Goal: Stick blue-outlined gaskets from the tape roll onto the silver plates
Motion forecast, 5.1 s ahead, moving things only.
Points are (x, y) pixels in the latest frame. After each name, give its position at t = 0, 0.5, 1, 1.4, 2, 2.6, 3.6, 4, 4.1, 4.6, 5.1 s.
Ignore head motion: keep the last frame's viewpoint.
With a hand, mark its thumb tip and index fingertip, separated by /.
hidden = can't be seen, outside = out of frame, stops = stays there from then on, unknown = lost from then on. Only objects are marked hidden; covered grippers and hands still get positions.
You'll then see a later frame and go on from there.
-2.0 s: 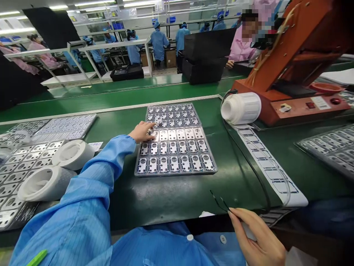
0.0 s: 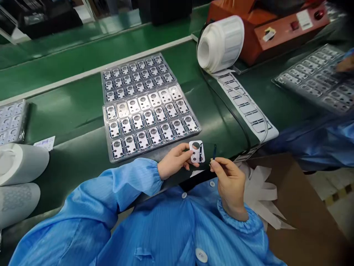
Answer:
silver plate with cutouts: (196, 151) (199, 153) (200, 152) (200, 152) (201, 152) (201, 152) (200, 150) (201, 152) (201, 152) (203, 154) (202, 157)
blue-outlined gasket: (207, 154) (201, 155) (201, 155) (200, 155) (200, 154) (200, 154) (199, 152) (200, 153) (200, 153) (202, 155) (201, 158)
left hand: (200, 150)/(196, 151) (201, 152)/(200, 152) (200, 152)/(200, 152) (200, 153)/(200, 152) (201, 153)/(201, 153) (201, 153)/(200, 153) (199, 151)/(200, 151) (199, 152)/(200, 151) (201, 153)/(200, 152) (201, 156)/(201, 154) (201, 156)/(203, 155)
right hand: (212, 162)/(212, 161) (205, 164)/(205, 163) (206, 164)/(205, 163) (205, 164)/(205, 163) (207, 163)/(205, 164) (206, 165)/(205, 162) (212, 167)/(205, 157) (214, 164)/(211, 153) (214, 163)/(212, 153) (203, 159)/(206, 159) (212, 153)/(207, 146)

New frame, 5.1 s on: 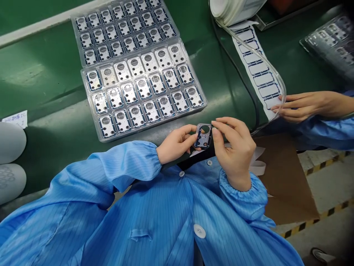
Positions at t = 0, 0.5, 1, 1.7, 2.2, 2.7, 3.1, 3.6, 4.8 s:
right hand: (216, 131)/(211, 123) (216, 133)/(211, 130) (216, 138)/(214, 135) (215, 134)/(211, 132) (214, 135)/(211, 133) (214, 134)/(210, 133) (214, 134)/(209, 133) (214, 135)/(215, 123) (218, 133)/(212, 139)

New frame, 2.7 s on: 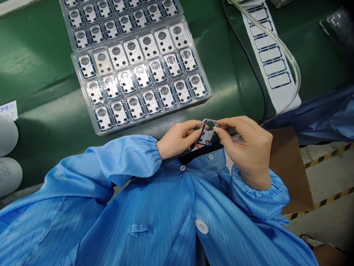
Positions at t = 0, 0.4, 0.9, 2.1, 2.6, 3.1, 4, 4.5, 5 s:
silver plate with cutouts: (207, 132) (207, 132) (207, 133) (209, 134) (208, 135) (208, 133) (204, 143) (214, 134) (138, 61)
blue-outlined gasket: (207, 132) (207, 132) (207, 133) (209, 135) (208, 136) (208, 134) (204, 144) (214, 134) (141, 65)
left hand: (203, 132)/(211, 130) (203, 132)/(212, 130) (204, 132)/(213, 129) (205, 133)/(213, 130) (205, 133)/(214, 130) (202, 127)/(212, 127) (209, 128)/(207, 145) (212, 149)/(212, 143) (118, 46)/(120, 34)
right hand: (218, 128)/(214, 127) (218, 128)/(212, 126) (218, 129)/(220, 115) (222, 126)/(215, 132) (219, 125)/(215, 133) (218, 124)/(216, 133) (212, 133)/(210, 140) (225, 126)/(220, 133) (238, 130)/(224, 128)

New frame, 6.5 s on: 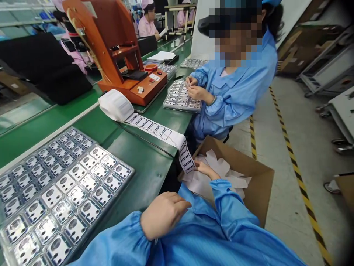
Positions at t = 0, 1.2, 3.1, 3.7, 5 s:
silver plate with cutouts: (51, 196) (51, 196) (51, 196) (43, 194) (140, 198)
blue-outlined gasket: hidden (196, 170) (167, 190) (157, 188) (145, 199)
white gasket tape strip: (160, 132) (159, 132) (145, 145) stops
left hand: (188, 206)/(192, 208) (192, 175)/(192, 168) (39, 217)/(42, 212) (54, 198)/(46, 191) (139, 199)/(143, 195)
right hand: (190, 159)/(190, 159) (205, 167)/(201, 163) (166, 195)/(168, 191) (158, 195)/(163, 189) (149, 203)/(150, 202)

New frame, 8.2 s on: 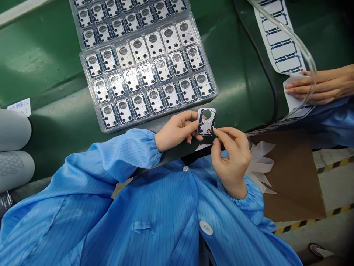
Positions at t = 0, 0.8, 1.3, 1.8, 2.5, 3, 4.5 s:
silver plate with cutouts: (206, 121) (207, 122) (208, 125) (209, 128) (210, 131) (210, 130) (213, 130)
blue-outlined gasket: (206, 123) (207, 124) (208, 126) (209, 130) (210, 131) (210, 131) (213, 131)
left hand: (204, 122)/(206, 121) (206, 123)/(206, 121) (207, 126)/(210, 123) (208, 129)/(210, 127) (210, 131)/(211, 128) (205, 129)/(212, 127) (208, 140)/(213, 124)
right hand: (218, 140)/(211, 130) (220, 140)/(215, 129) (223, 136)/(222, 125) (214, 128)/(212, 133) (218, 126)/(214, 133) (219, 126)/(215, 134) (221, 124)/(218, 135)

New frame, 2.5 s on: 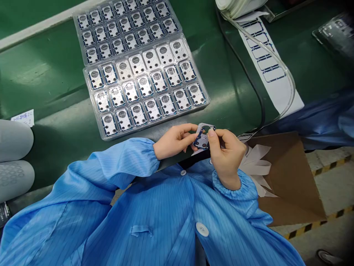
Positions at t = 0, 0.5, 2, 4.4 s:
silver plate with cutouts: (204, 136) (205, 135) (208, 135) (124, 67)
blue-outlined gasket: (204, 137) (205, 136) (208, 136) (125, 68)
left hand: (204, 136)/(206, 134) (200, 134)/(207, 133) (203, 145)/(208, 129) (121, 60)/(124, 53)
right hand: (211, 132)/(209, 139) (212, 131)/(210, 139) (214, 130)/(212, 140) (198, 138)/(196, 134)

